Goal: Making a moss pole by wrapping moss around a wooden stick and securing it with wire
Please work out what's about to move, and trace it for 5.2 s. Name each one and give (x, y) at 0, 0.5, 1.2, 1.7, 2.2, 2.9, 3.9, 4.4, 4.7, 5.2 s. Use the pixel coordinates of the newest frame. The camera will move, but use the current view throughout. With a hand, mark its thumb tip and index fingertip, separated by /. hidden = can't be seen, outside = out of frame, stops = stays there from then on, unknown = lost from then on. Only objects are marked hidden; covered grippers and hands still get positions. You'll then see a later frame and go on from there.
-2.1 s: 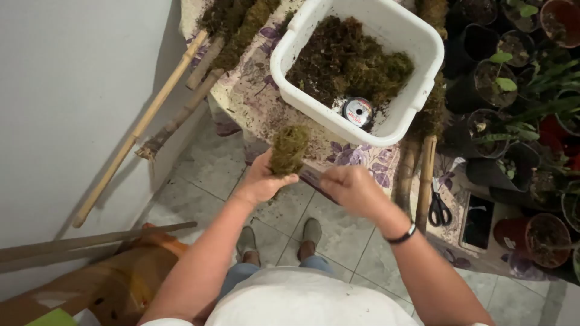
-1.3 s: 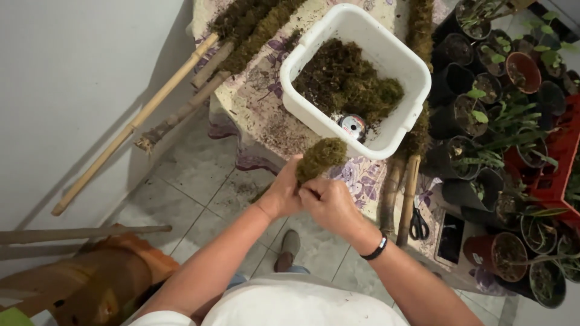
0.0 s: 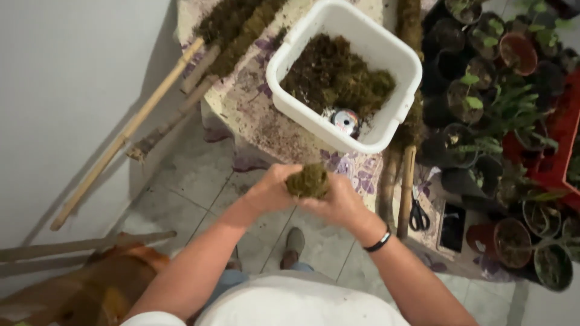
moss-covered pole: (306, 183) (285, 164) (289, 165) (284, 169) (291, 164) (286, 171) (281, 163) (280, 166) (275, 165) (266, 158)
left hand: (311, 200)/(303, 186) (298, 175)/(296, 154) (290, 181)/(292, 155) (300, 184)/(291, 154) (309, 178)/(302, 165) (295, 182)/(297, 156) (302, 170)/(293, 162) (299, 170)/(275, 148) (295, 185)/(277, 145) (291, 168)/(283, 166)
right hand: (294, 203)/(302, 184) (287, 203)/(292, 190) (290, 193)/(291, 194) (288, 196)/(285, 196) (289, 193)/(292, 199) (289, 190)/(293, 187) (290, 189)/(291, 194) (286, 180)/(289, 184) (287, 182)/(287, 180) (297, 183)/(297, 178)

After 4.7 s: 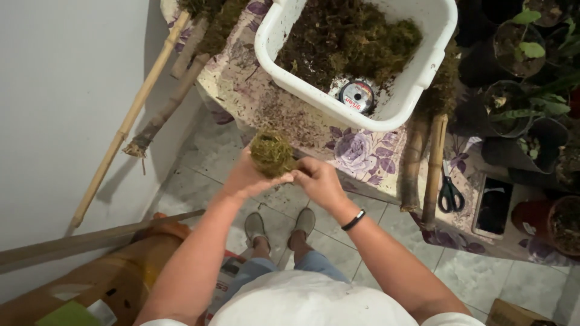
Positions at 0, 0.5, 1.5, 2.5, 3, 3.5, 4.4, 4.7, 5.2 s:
moss-covered pole: (273, 158) (263, 150) (287, 158) (344, 107) (407, 73) (350, 15) (334, 33) outside (345, 18)
left hand: (295, 181)/(275, 134) (292, 160)/(283, 157) (304, 171)/(298, 167) (398, 135)/(379, 128) (463, 19)/(439, 24) outside outside outside (320, 10)/outside
right hand: (291, 173)/(292, 170) (301, 174)/(301, 168) (295, 182)/(292, 189) (415, 169)/(404, 151) (538, 109)/(525, 107) (401, 81)/(396, 84) (331, 47)/(353, 35) (341, 52)/(357, 43) (348, 41)/(360, 37)

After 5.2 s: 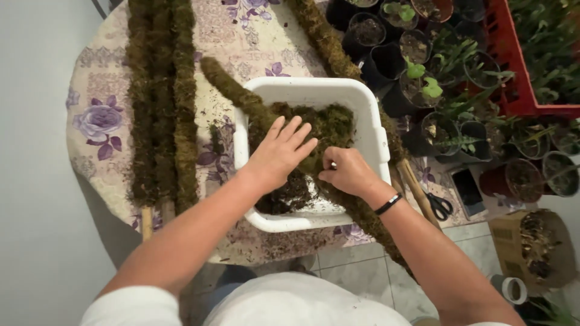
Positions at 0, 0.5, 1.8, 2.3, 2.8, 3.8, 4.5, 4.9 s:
left hand: (286, 167)/(314, 142) (294, 150)/(298, 148) (288, 146)/(308, 142) (283, 173)/(321, 151) (307, 160)/(311, 159) (312, 158)/(314, 155) (300, 169)/(299, 173) (311, 191)/(320, 163)
right hand: (321, 176)/(327, 167) (346, 121)/(363, 126) (317, 192)/(317, 192) (321, 193)/(312, 185) (329, 186)/(323, 182) (316, 174)/(319, 162) (322, 189)/(323, 179) (322, 179)/(324, 175)

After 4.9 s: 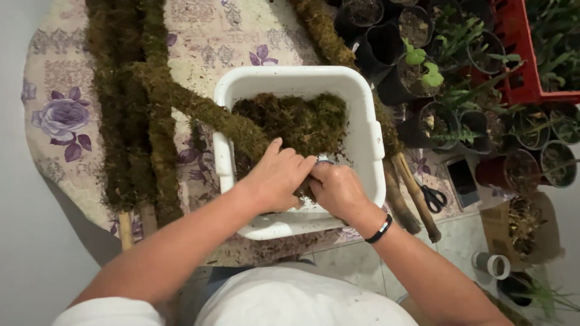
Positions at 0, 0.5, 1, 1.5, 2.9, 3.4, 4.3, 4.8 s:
moss-covered pole: (306, 181) (308, 182) (311, 185) (318, 187) (316, 190) (322, 195) (320, 198) (320, 200)
left hand: (299, 199)/(308, 169) (298, 186)/(303, 170) (293, 204)/(317, 172) (305, 182)/(309, 182) (287, 188)/(290, 188) (320, 182)/(322, 181) (304, 218)/(333, 168) (319, 218)/(325, 184)
right hand: (311, 182)/(313, 178) (308, 201)/(318, 200) (313, 197)/(319, 199) (369, 191)/(364, 183) (330, 218)/(339, 218) (328, 212)/(334, 216) (325, 214)/(334, 215) (361, 183)/(377, 205)

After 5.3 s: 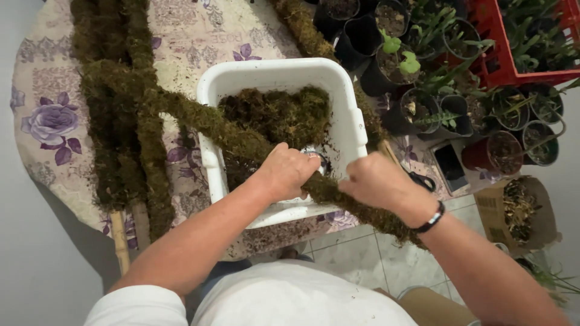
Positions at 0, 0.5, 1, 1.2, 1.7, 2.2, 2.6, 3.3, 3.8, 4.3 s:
moss-covered pole: (308, 183) (304, 184) (308, 186) (305, 185) (304, 179) (305, 181) (303, 179) (300, 175) stops
left hand: (304, 198)/(312, 167) (284, 185)/(290, 181) (305, 198)/(315, 176) (310, 190)/(311, 179) (307, 185)/(307, 181) (294, 193)/(314, 173) (306, 178)/(310, 178) (308, 166)/(310, 169) (297, 182)/(309, 174) (303, 175)/(310, 173)
right hand: (340, 194)/(359, 193) (317, 210)/(329, 211) (320, 211)/(327, 214) (330, 201)/(338, 207) (341, 192)/(367, 204) (324, 221)/(352, 237) (358, 184)/(389, 215) (357, 183)/(361, 184) (325, 196)/(335, 203) (303, 220)/(316, 226)

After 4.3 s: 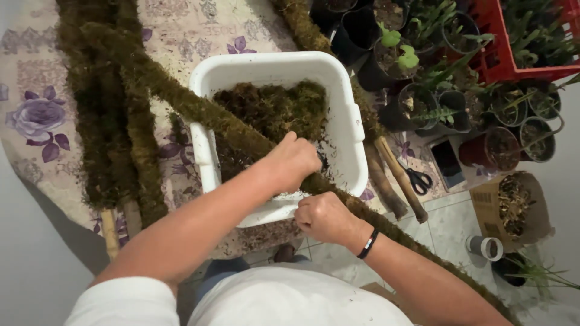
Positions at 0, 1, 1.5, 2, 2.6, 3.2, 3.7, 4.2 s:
moss-covered pole: (295, 170) (285, 163) (277, 159) (275, 163) (282, 158) (280, 159) (279, 158) (276, 145)
left hand: (299, 172)/(307, 171) (280, 170)/(281, 169) (264, 176)/(289, 156) (281, 179)/(298, 161) (292, 163)/(295, 165) (274, 155)/(303, 146) (284, 161)/(295, 156) (292, 163)/(297, 154)
right hand: (299, 218)/(312, 224) (321, 178)/(336, 185) (304, 199)/(318, 197) (301, 199)/(313, 198) (374, 145)/(405, 165) (374, 164)/(410, 186) (341, 187)/(344, 191) (315, 216)/(328, 221)

